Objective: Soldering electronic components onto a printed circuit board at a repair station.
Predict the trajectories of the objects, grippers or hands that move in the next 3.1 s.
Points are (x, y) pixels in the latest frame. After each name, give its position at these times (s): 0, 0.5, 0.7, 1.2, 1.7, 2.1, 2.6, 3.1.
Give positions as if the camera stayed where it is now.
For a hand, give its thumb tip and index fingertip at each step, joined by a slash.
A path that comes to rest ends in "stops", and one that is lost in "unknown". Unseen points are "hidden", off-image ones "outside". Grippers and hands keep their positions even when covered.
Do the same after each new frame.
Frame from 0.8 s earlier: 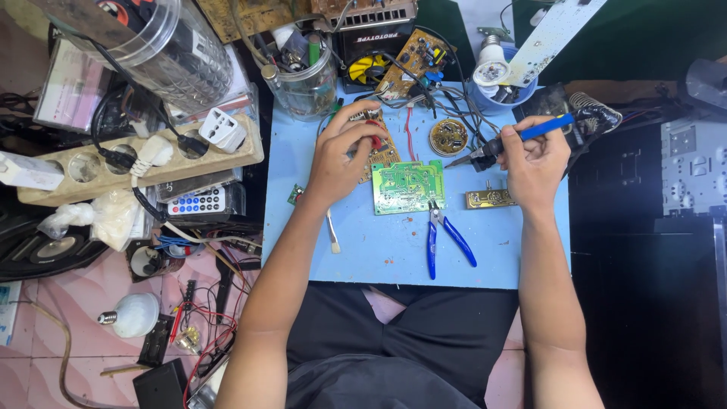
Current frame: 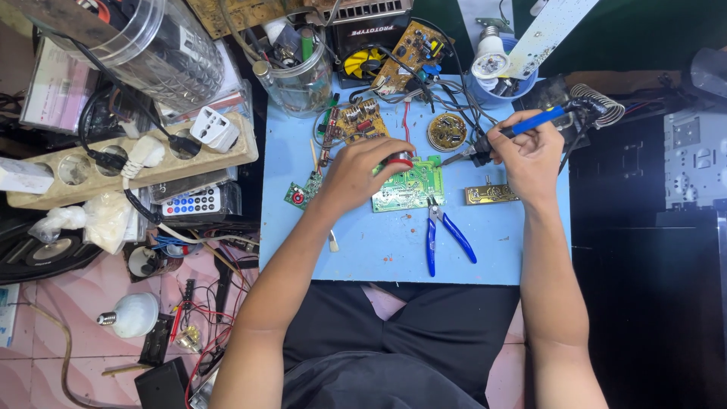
left hand: (408, 164)/(415, 153) (418, 172)/(424, 171) (421, 173)/(424, 173) (420, 171)/(423, 173) (421, 171)/(425, 173) (420, 172)/(425, 174) (421, 171)/(426, 173) (426, 175)/(430, 172)

